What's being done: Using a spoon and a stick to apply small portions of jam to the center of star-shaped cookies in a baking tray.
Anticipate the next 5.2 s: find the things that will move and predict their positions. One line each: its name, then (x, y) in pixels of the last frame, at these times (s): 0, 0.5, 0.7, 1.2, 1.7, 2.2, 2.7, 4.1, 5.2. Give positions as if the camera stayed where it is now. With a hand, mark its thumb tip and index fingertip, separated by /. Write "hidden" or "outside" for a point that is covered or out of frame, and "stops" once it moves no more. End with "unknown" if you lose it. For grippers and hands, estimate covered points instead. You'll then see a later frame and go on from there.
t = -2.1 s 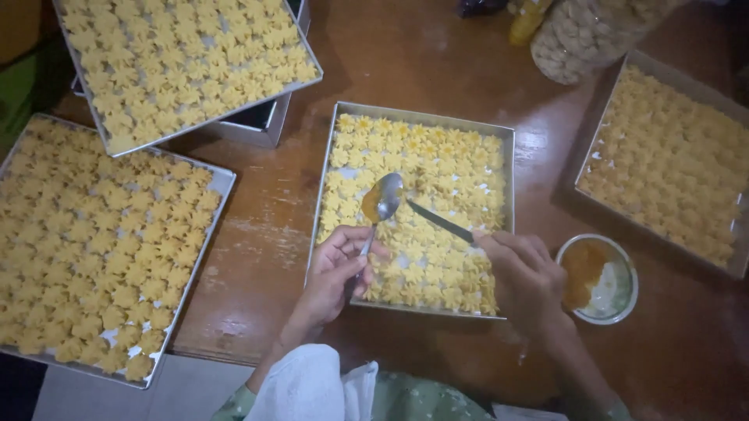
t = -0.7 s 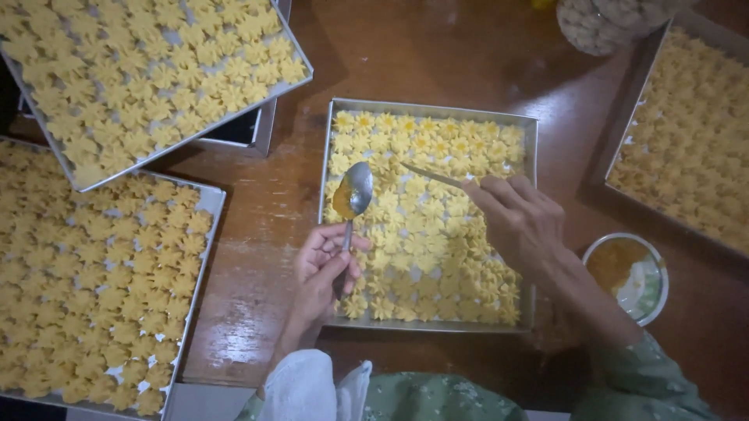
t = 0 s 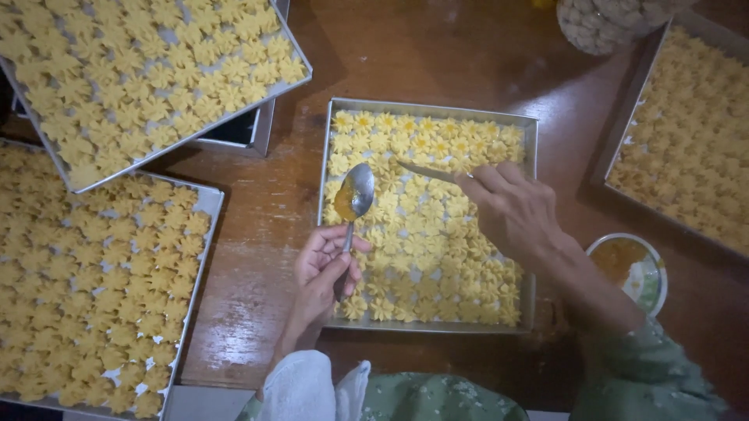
metal spoon: (350, 226) (350, 227) (348, 226) (350, 225) (349, 225) (348, 226) (352, 224) (367, 227) (366, 228)
small knife: (452, 178) (457, 182) (457, 180) (458, 185) (460, 187) (459, 186) (463, 211) (448, 233) (468, 204)
left hand: (346, 253)/(349, 232) (347, 252)/(350, 230) (346, 250)/(349, 229) (347, 249)/(349, 227) (347, 250)/(349, 228) (347, 251)/(349, 229) (351, 247)/(351, 226) (354, 251)/(366, 230) (358, 250)/(365, 232)
right hand: (486, 187)/(463, 179) (481, 187)/(465, 180) (488, 187)/(465, 177) (493, 192)/(465, 175) (494, 197)/(469, 178) (492, 202)/(464, 176) (507, 227)/(479, 204) (497, 260)/(472, 241) (503, 238)/(487, 212)

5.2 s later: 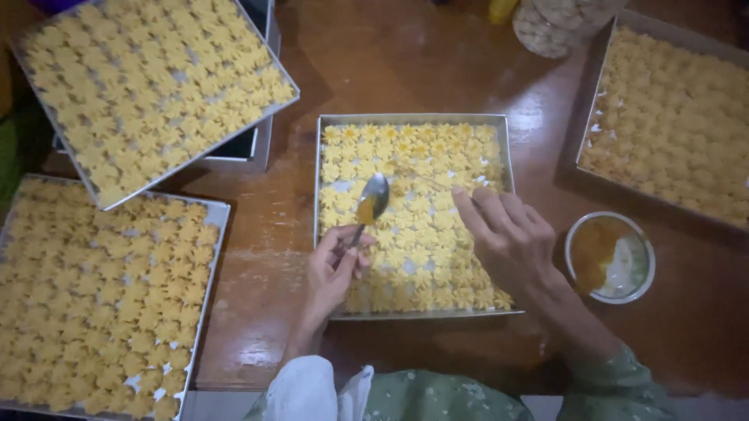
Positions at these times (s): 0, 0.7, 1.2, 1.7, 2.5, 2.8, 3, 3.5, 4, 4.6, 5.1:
small knife: (446, 187) (452, 182) (452, 183) (457, 186) (456, 185) (443, 201) (446, 212) (441, 227) (439, 230) (430, 230) (431, 228)
right hand: (481, 216)/(462, 191) (483, 194)/(458, 180) (481, 193)/(456, 180) (489, 200)/(461, 185) (490, 201)/(467, 182) (475, 208)/(458, 197) (479, 218)/(463, 205) (471, 241)/(460, 221) (480, 245)/(458, 230) (466, 245)/(443, 230) (463, 242)/(443, 227)

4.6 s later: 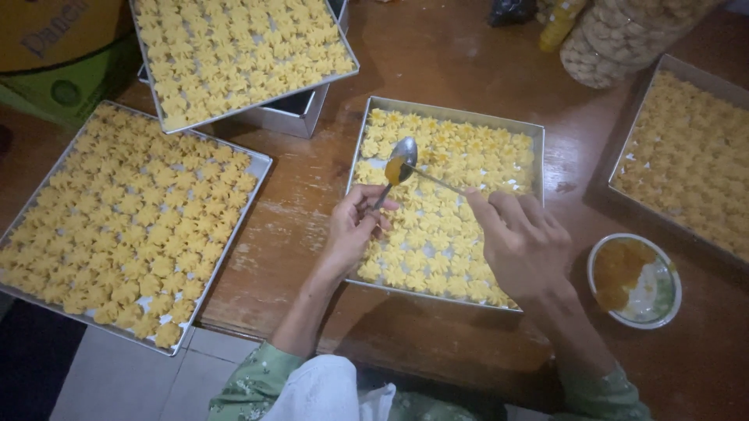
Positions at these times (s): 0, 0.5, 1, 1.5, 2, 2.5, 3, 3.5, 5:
metal spoon: (387, 188) (389, 188) (387, 187) (389, 188) (389, 189) (392, 192) (395, 198) (376, 204) (364, 212)
small knife: (459, 191) (460, 190) (458, 189) (458, 188) (454, 182) (462, 176) (453, 193) (455, 214) (449, 195)
left hand: (378, 211)/(386, 191) (378, 211)/(387, 191) (378, 210)/(385, 191) (377, 211)/(386, 193) (379, 209)/(386, 192) (381, 212)/(390, 196) (384, 222)/(392, 204) (369, 228)/(372, 208) (358, 234)/(362, 216)
right hand: (492, 212)/(473, 190) (488, 210)/(473, 188) (492, 210)/(474, 189) (489, 215)/(472, 187) (494, 210)/(473, 184) (497, 199)/(475, 175) (470, 207)/(465, 185) (475, 225)/(466, 205) (490, 211)/(460, 193)

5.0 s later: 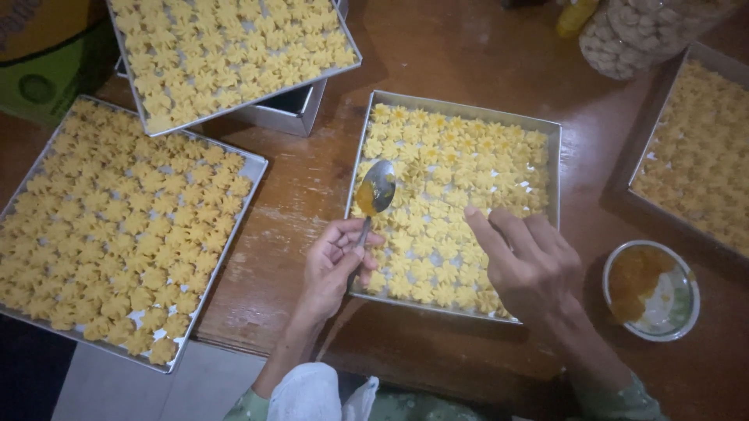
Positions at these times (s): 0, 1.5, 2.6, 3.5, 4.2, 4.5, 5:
metal spoon: (367, 221) (336, 209) (336, 210) (352, 195) stops
small knife: (461, 209) (416, 159) (418, 168) (449, 187) (430, 207) stops
left hand: (361, 245)/(365, 225) (331, 237)/(335, 216) (332, 236)/(335, 217) (347, 218)/(350, 197) stops
right hand: (505, 227)/(474, 208) (447, 174)/(424, 154) (444, 184)/(431, 162) (493, 207)/(465, 190) (481, 223)/(448, 206) (469, 220)/(440, 201) (469, 220)/(442, 203)

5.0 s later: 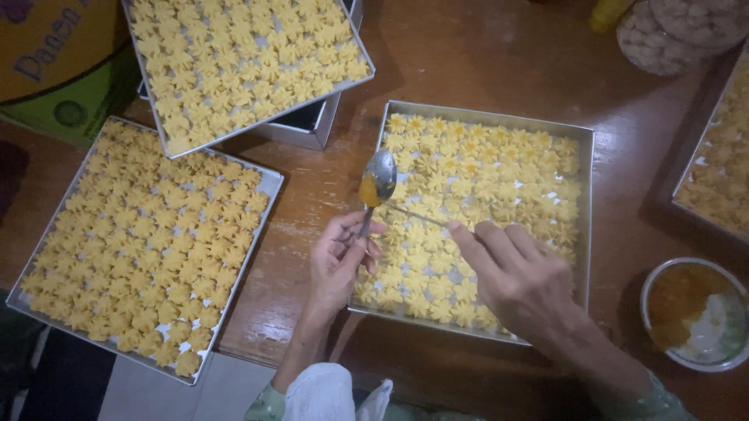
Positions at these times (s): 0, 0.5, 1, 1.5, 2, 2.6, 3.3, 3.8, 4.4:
metal spoon: (369, 210) (369, 214) (376, 219) (360, 213) (367, 214) (370, 216) (373, 218) (381, 222) (366, 217)
small knife: (444, 226) (451, 216) (449, 222) (450, 224) (451, 217) (448, 222) (454, 214) (466, 197) (468, 160)
left hand: (365, 239)/(368, 217) (365, 242)/(368, 219) (368, 249)/(373, 227) (357, 243)/(361, 220) (363, 243)/(366, 221) (364, 243)/(369, 221) (370, 244)/(373, 223) (375, 248)/(379, 226) (363, 245)/(366, 222)
right hand: (488, 242)/(459, 225) (500, 236)/(468, 221) (473, 237)/(457, 215) (476, 236)/(457, 216) (490, 228)/(468, 218) (492, 236)/(465, 226) (496, 231)/(472, 217) (510, 213)/(480, 197) (511, 180)/(480, 160)

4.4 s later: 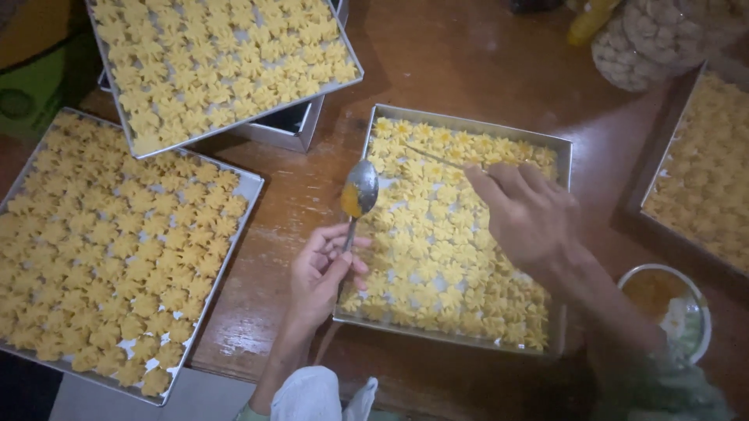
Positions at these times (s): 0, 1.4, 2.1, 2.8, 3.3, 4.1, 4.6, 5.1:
metal spoon: (352, 222) (349, 222) (359, 225) (367, 229) (366, 228) (369, 229) (372, 229) (375, 233)
small knife: (459, 167) (423, 153) (459, 213) (435, 251) (437, 249) (443, 237) (445, 239) (452, 231)
left hand: (349, 252)/(352, 228) (344, 251)/(348, 229) (354, 253)/(357, 230) (361, 256)/(365, 232) (362, 255)/(364, 232) (366, 259)/(368, 232) (368, 259)/(371, 234) (368, 262)/(375, 239)
right hand: (500, 189)/(470, 168) (458, 176)/(434, 152) (504, 228)/(477, 214) (486, 265)/(451, 254) (485, 266)/(455, 254) (479, 256)/(459, 244) (482, 256)/(458, 245) (487, 249)/(467, 234)

